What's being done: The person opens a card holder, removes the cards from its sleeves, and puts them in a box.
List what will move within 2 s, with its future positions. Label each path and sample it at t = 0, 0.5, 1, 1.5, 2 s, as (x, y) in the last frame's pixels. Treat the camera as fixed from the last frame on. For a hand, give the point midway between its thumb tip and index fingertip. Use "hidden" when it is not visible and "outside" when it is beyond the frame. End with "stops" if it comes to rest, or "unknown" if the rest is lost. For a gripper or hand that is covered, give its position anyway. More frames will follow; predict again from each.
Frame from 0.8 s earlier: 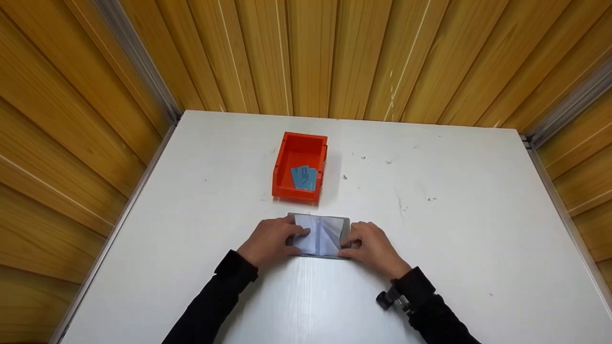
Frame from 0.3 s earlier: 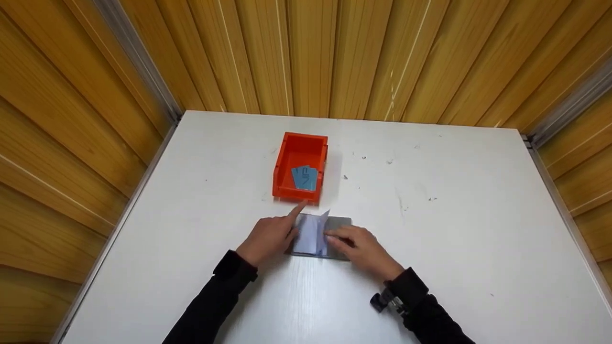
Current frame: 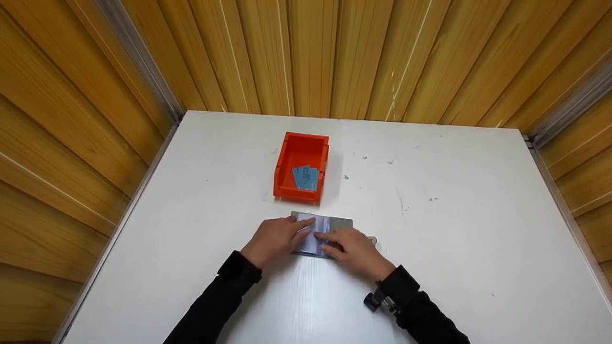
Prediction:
right hand: (322, 245) (329, 245) (349, 244) stops

